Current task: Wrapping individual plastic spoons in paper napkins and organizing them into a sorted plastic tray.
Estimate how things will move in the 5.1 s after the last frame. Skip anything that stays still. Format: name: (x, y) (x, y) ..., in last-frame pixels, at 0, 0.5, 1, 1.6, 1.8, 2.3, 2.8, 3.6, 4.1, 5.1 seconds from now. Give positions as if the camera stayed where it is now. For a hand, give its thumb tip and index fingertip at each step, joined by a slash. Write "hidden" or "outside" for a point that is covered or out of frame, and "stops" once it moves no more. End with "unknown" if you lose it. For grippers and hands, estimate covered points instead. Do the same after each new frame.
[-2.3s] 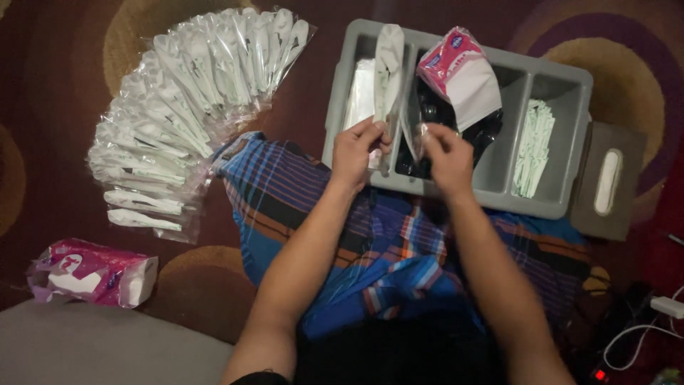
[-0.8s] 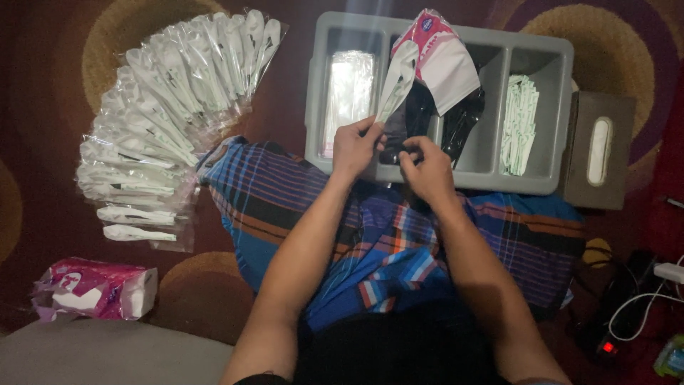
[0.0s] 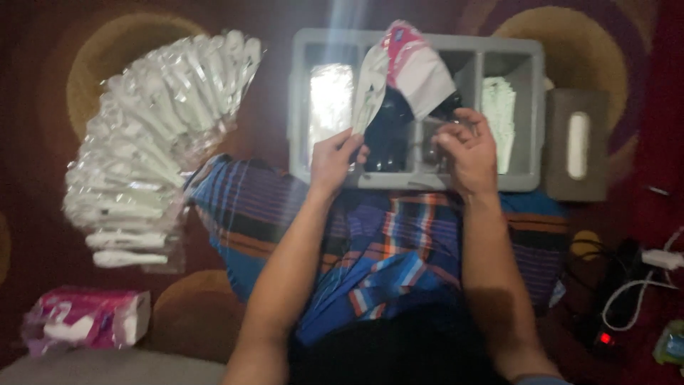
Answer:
napkin-wrapped cutlery bundle: (370, 91) (433, 154) (434, 158) (437, 155) (435, 153) (429, 148) (427, 147) stops
clear plastic sleeve: (440, 144) (497, 124) (482, 127) (477, 121) (477, 120) (460, 122) (450, 126) (446, 122) (442, 121) (441, 119)
left hand: (360, 139)/(356, 131) (403, 184)/(407, 178) (402, 185)/(406, 175) (403, 182)/(406, 175) (401, 181)/(406, 174) (397, 178)/(401, 172) (392, 175)/(395, 169) (398, 173)/(401, 172) stops
right hand: (441, 136)/(460, 112) (499, 124)/(534, 106) (489, 124)/(521, 105) (480, 126)/(510, 104) (474, 129)/(500, 104) (455, 136)/(478, 105) (442, 144)/(463, 105) (428, 151)/(460, 107) (444, 135)/(464, 104) (434, 151)/(459, 106)

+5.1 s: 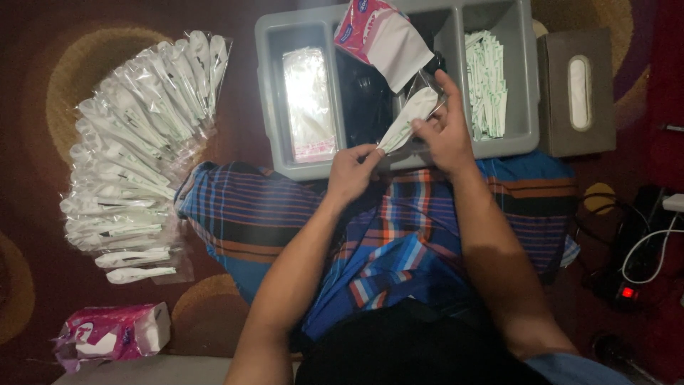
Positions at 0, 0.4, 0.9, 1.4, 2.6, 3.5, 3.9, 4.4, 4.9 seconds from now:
napkin-wrapped cutlery bundle: (409, 119) (409, 119) (404, 112) (402, 108) (405, 111) (416, 106) (415, 103) (413, 102) (407, 105)
clear plastic sleeve: (421, 92) (422, 89) (419, 82) (419, 75) (419, 89) (423, 93) (420, 93) (417, 96) (412, 102)
left hand: (379, 154)/(384, 152) (380, 153)/(384, 153) (379, 151)/(386, 151) (378, 147)/(382, 145) (383, 148)/(382, 141) (387, 158)/(378, 138) stops
right hand: (418, 128)/(439, 75) (418, 122)/(442, 74) (408, 132)/(450, 72) (425, 107)/(425, 92) (398, 123)/(399, 122) (415, 113)/(413, 111) (407, 114)/(408, 117) (405, 116)/(406, 118) (402, 120)/(402, 123)

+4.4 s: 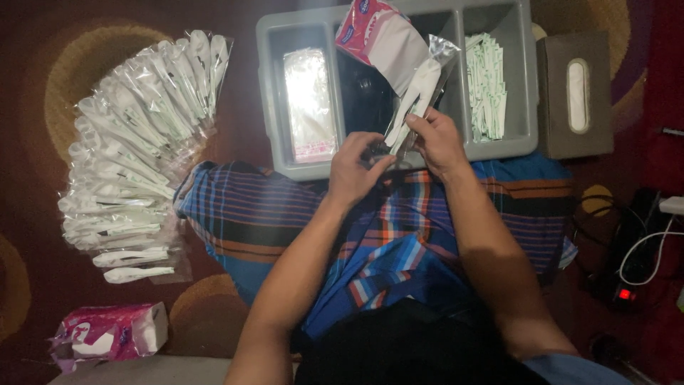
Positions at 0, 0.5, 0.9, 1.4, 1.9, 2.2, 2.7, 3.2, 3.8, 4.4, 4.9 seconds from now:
napkin-wrapped cutlery bundle: (414, 103) (408, 105) (412, 104) (411, 105) (406, 100) (404, 99) (406, 96) (406, 99) (313, 126) (113, 247) (111, 266)
clear plastic sleeve: (418, 96) (412, 102) (414, 102) (413, 103) (407, 104) (405, 105) (407, 105) (406, 105) (315, 130) (120, 248) (117, 266)
left hand: (389, 156)/(378, 138) (389, 152)/(378, 136) (388, 155)/(378, 134) (390, 157)/(376, 132) (388, 154)/(373, 131) (390, 153)/(371, 130) (389, 151)/(371, 132) (379, 140)/(377, 131) (336, 128)/(338, 139) (145, 240)/(139, 241) (143, 256)/(136, 260)
right hand: (405, 117)/(406, 119) (403, 120)/(402, 123) (406, 121)/(408, 125) (404, 121)/(408, 124) (393, 129)/(395, 129) (392, 135)/(394, 135) (390, 136)/(395, 140) (388, 146)/(404, 155) (367, 171)/(365, 163) (397, 132)/(394, 125) (397, 137)/(394, 130)

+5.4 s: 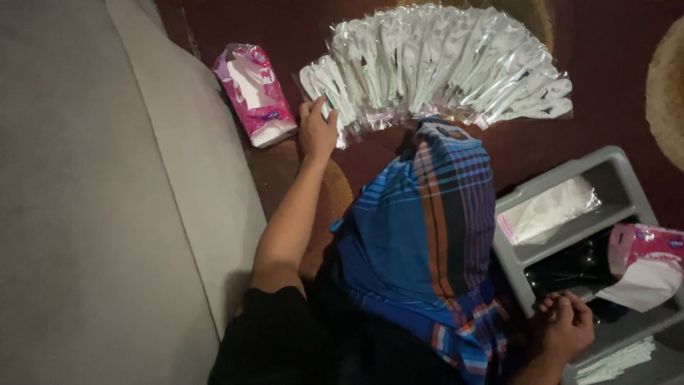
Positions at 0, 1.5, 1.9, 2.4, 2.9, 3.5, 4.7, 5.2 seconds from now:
napkin-wrapped cutlery bundle: (323, 94) (417, 160) stops
clear plastic sleeve: (325, 98) (421, 167) stops
white paper napkin: (644, 284) (644, 284) (644, 284) (672, 288) (683, 301) (653, 301) (606, 284) (611, 287)
black plastic spork: hidden hidden hidden hidden hidden hidden (626, 334) (670, 364)
small pink napkin pack: (648, 249) (648, 249) (648, 249) (648, 249) outside outside outside outside
left hand: (334, 112)/(325, 98) (562, 235)/(556, 225) (566, 242)/(558, 233) (575, 293)/(581, 283) (602, 327)/(602, 308) (608, 307)/(601, 307) (586, 295)/(572, 291) (589, 297)/(577, 291)
right hand: (566, 301)/(571, 296) (650, 372)/(661, 368) (640, 347)/(652, 337) (672, 335)/(675, 311) (642, 356)/(665, 328) (589, 355)/(627, 330) (598, 340)/(610, 335) (635, 353)/(642, 348)

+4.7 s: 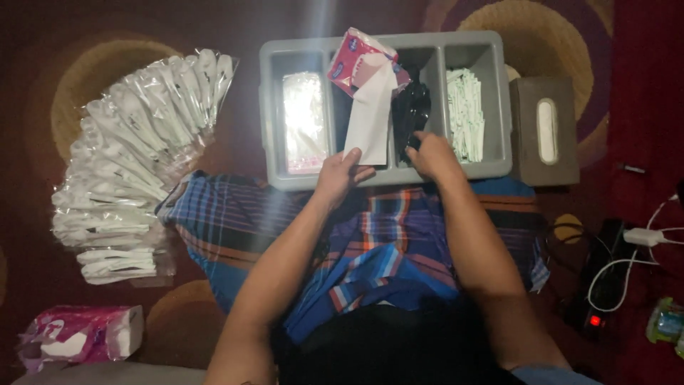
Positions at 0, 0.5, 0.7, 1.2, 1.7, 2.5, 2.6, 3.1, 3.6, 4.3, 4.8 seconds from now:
white paper napkin: (370, 121) (371, 120) (372, 120) (371, 119) (370, 121) (372, 119) (371, 119) (375, 122) (373, 122) (372, 131) (375, 150)
black plastic spork: (417, 126) (436, 117) (437, 115) (378, 122) (379, 122) (374, 117) (374, 117) (374, 117) (372, 118) (371, 133) (377, 145)
small pink napkin pack: (364, 64) (364, 64) (364, 64) (364, 64) (364, 64) (364, 64) (364, 64) (364, 64) (364, 64) (364, 51) (366, 47)
left hand: (356, 150)/(359, 152) (357, 149)/(360, 149) (359, 148)/(362, 148) (365, 150)/(371, 150) (366, 153)/(372, 150) (377, 159)/(379, 157) (376, 159)/(378, 156) (375, 157)/(376, 160) (371, 157)/(372, 161) (366, 175)/(367, 177) (368, 189)/(368, 192)
right hand: (412, 151)/(416, 136) (420, 136)/(420, 128) (420, 141)/(422, 135) (373, 147)/(382, 141) (375, 141)/(388, 133) (377, 139)/(382, 130) (381, 138)/(382, 130) (386, 134)/(394, 118) (384, 138)/(387, 128) (405, 117)/(377, 117) (405, 122)/(382, 114)

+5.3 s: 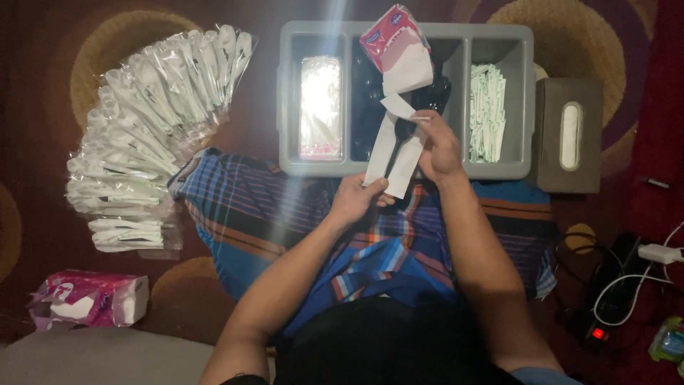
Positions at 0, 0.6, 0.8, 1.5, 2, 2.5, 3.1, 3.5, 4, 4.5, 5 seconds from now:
white paper napkin: (398, 145) (401, 148) (401, 150) (408, 157) (405, 150) (401, 146) (406, 148) (405, 148) (404, 148) (414, 141) (382, 168)
black plastic spork: (399, 144) (399, 152) (401, 153) (408, 158) (403, 150) (400, 147) (406, 149) (405, 149) (404, 149) (412, 144) (381, 173)
left hand: (385, 180)/(386, 185) (389, 183)/(389, 188) (389, 183)/(389, 189) (390, 185)/(390, 190) (393, 181)/(391, 188) (391, 177)/(389, 186) (392, 180)/(392, 187) (395, 179)/(393, 187) (397, 177)/(395, 188) (395, 177)/(397, 184) (371, 157)/(362, 133)
right hand: (424, 123)/(417, 115) (413, 124)/(433, 121) (408, 129)/(433, 107) (417, 146)/(433, 107) (409, 136)/(427, 107) (412, 136)/(409, 128) (424, 123)/(414, 124) (413, 131)/(413, 125) (414, 131)/(408, 131) (426, 123)/(418, 123) (389, 152)/(385, 152)

